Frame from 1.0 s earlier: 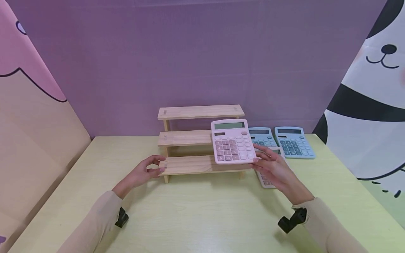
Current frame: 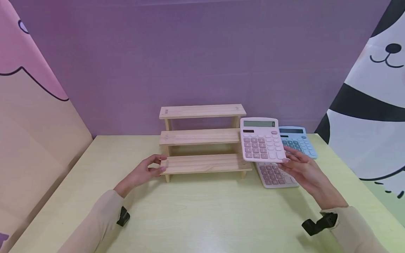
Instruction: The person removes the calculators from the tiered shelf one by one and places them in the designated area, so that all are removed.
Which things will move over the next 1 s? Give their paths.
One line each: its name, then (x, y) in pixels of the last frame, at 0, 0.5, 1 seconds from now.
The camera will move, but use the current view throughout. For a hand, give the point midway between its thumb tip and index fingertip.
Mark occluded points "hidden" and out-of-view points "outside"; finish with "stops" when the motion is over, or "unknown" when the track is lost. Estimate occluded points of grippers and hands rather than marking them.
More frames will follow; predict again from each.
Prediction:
pink calculator: (262, 140) (272, 142) (283, 147)
right hand: (287, 151) (297, 154) (307, 158)

